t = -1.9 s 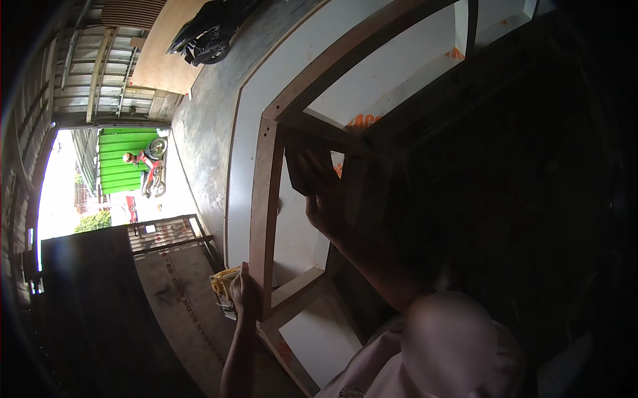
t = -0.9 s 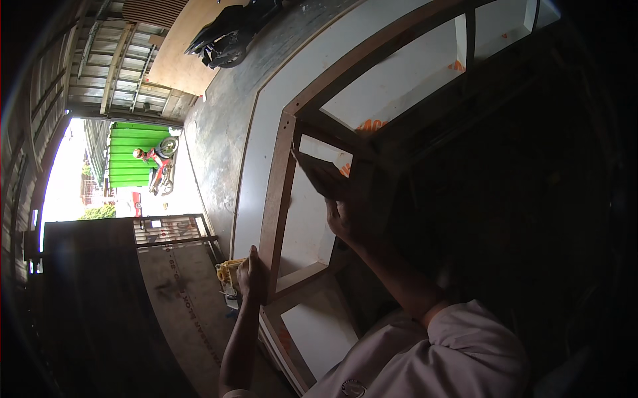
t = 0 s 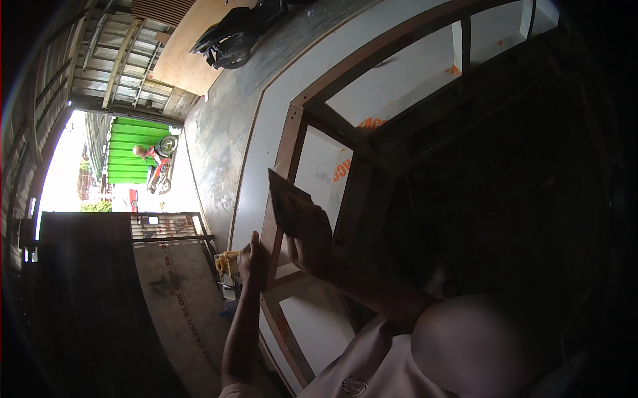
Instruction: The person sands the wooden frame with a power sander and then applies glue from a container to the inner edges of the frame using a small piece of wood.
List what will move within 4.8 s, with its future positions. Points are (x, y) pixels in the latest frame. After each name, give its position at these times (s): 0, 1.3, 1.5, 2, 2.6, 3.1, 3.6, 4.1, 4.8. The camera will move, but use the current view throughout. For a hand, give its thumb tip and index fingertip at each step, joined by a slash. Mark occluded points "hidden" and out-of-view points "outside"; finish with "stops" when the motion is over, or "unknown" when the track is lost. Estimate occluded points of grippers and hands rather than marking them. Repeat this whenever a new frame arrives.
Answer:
flat brown glue spreader: (287, 199) (340, 179) (343, 149) (333, 146) (319, 185) (359, 192) (329, 154) (335, 173) (318, 185)
left hand: (259, 248)/(254, 232) (257, 250)/(252, 234) (260, 247)/(256, 234) (253, 239)/(259, 257) (262, 248)/(256, 230) (259, 247)/(255, 236) (249, 243)/(264, 248) (223, 237)/(234, 243) (229, 234)/(238, 236)
right hand: (290, 211)/(285, 184) (340, 197)/(336, 178) (345, 163)/(342, 149) (340, 160)/(336, 143) (330, 204)/(313, 188) (368, 206)/(353, 190) (351, 163)/(328, 163) (343, 167)/(332, 182) (324, 180)/(317, 196)

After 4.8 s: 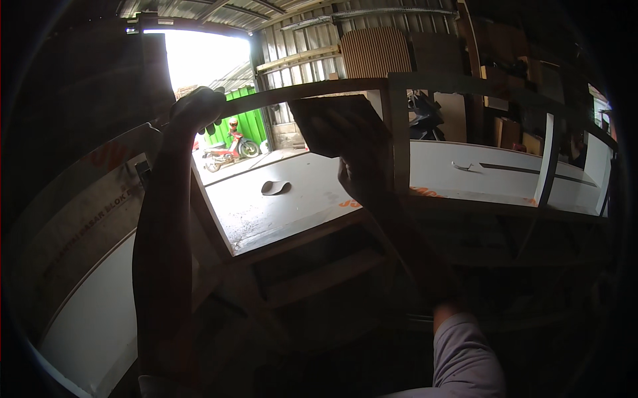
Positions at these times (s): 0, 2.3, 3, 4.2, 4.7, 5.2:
flat brown glue spreader: (334, 123) (246, 142) (214, 139) (234, 142) (234, 131) (379, 118)
left hand: (219, 100)/(216, 119) (188, 180)/(180, 193) (183, 180)/(184, 196) (187, 190)/(180, 178) (172, 184)/(182, 200) (187, 191)/(173, 187)
right hand: (341, 140)/(322, 123) (249, 168)/(226, 141) (225, 166)/(192, 147) (238, 167)/(211, 143) (248, 160)/(211, 144) (378, 144)/(367, 117)

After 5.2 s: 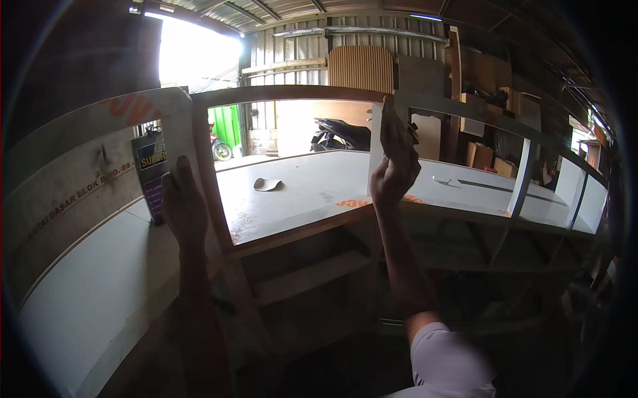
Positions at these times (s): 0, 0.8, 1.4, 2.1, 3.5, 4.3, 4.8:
flat brown glue spreader: (391, 127) (365, 111) (342, 130) (443, 249) (382, 250) (369, 267) (366, 318)
purple and white glue can: (152, 176) (152, 176) (152, 176) (149, 184) (97, 246) (244, 354) (308, 337)
left hand: (195, 172)/(179, 166) (191, 177)/(188, 155) (135, 141)/(127, 165) (150, 160)/(146, 162) (45, 198)/(54, 198) (194, 373)/(111, 312) (316, 343)/(286, 299)
right hand: (385, 151)/(382, 125) (356, 135)/(356, 112) (350, 166)/(349, 142) (457, 261)/(451, 256) (403, 251)/(392, 244) (383, 277)/(378, 266) (374, 320)/(369, 317)

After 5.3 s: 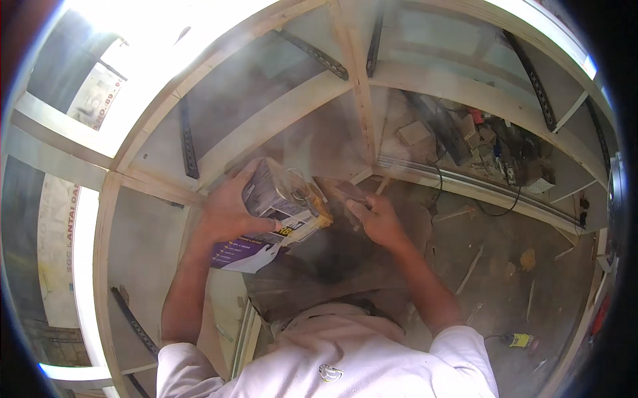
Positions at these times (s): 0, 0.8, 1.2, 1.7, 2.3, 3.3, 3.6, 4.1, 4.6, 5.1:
flat brown glue spreader: (342, 196) (340, 203) (341, 199) (389, 171) (391, 103) hidden hidden hidden hidden hidden
purple and white glue can: (269, 216) (274, 213) (276, 211) (301, 206) hidden hidden hidden hidden hidden hidden
left hand: (274, 226)/(252, 159) (278, 221)/(269, 156) (279, 220)/(268, 154) (301, 211)/(272, 166) (309, 229)/(278, 194) (230, 266)/(204, 225) (77, 237)/(55, 227) (43, 146)/(78, 113) (47, 144)/(80, 115) (44, 154)/(74, 128)
right hand: (348, 203)/(348, 203) (348, 211)/(346, 208) (350, 209)/(349, 201) (412, 178)/(408, 168) (434, 105)/(421, 64) unknown

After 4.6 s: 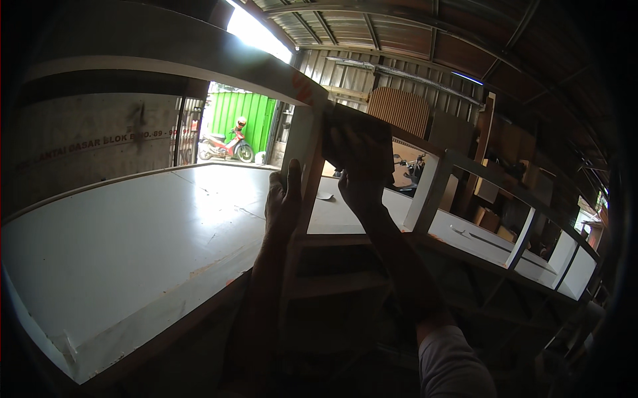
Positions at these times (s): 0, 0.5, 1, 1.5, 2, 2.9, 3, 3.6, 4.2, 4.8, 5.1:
flat brown glue spreader: (357, 141) (409, 160) (386, 156) (372, 168) (431, 270) (385, 287) (382, 284) (373, 277) (368, 243) (378, 260) (382, 253)
left hand: (294, 163)/(291, 176) (288, 163)/(293, 180) (284, 166)/(288, 179) (281, 165)/(290, 176) (261, 162)/(260, 159) (268, 177)/(243, 176) (267, 171)/(250, 194) (310, 111)/(296, 119) (317, 116)/(298, 136) (317, 119)/(294, 140) (319, 122)/(295, 143)
right hand: (355, 161)/(340, 132) (406, 173)/(397, 153) (387, 171)/(378, 150) (373, 184)/(361, 161) (437, 261)/(435, 257) (396, 283)/(388, 281) (393, 280)/(385, 277) (381, 269)/(371, 277) (367, 243)/(376, 250) (390, 258)/(381, 262) (392, 253)/(385, 256)

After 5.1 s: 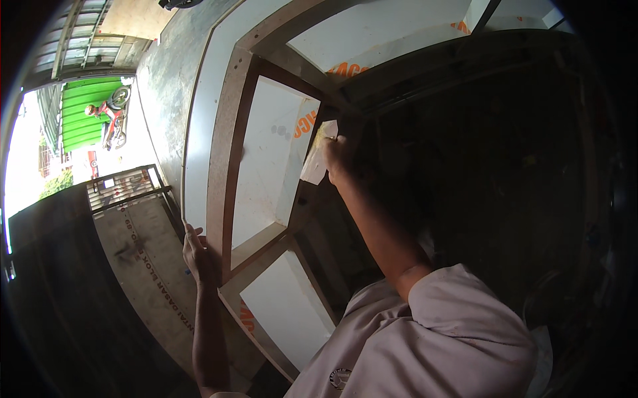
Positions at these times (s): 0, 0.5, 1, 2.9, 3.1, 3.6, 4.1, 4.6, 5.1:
flat brown glue spreader: (319, 152) (321, 181) (321, 200) (322, 203) (304, 213) (328, 204) (332, 195) (326, 203) (309, 191)
left hand: (185, 227)/(202, 229) (184, 228)/(202, 232) (185, 226)/(201, 232) (186, 218)/(202, 222) (186, 222)/(199, 226) (188, 218)/(207, 226) (169, 258)/(180, 253) (261, 302)/(250, 288) (317, 270)/(297, 281)
right hand: (325, 140)/(323, 145) (327, 172)/(331, 179) (320, 197)/(322, 204) (326, 191)/(330, 191) (301, 208)/(308, 208) (335, 193)/(337, 195) (341, 200)/(332, 191) (342, 203)/(327, 205) (315, 194)/(304, 201)

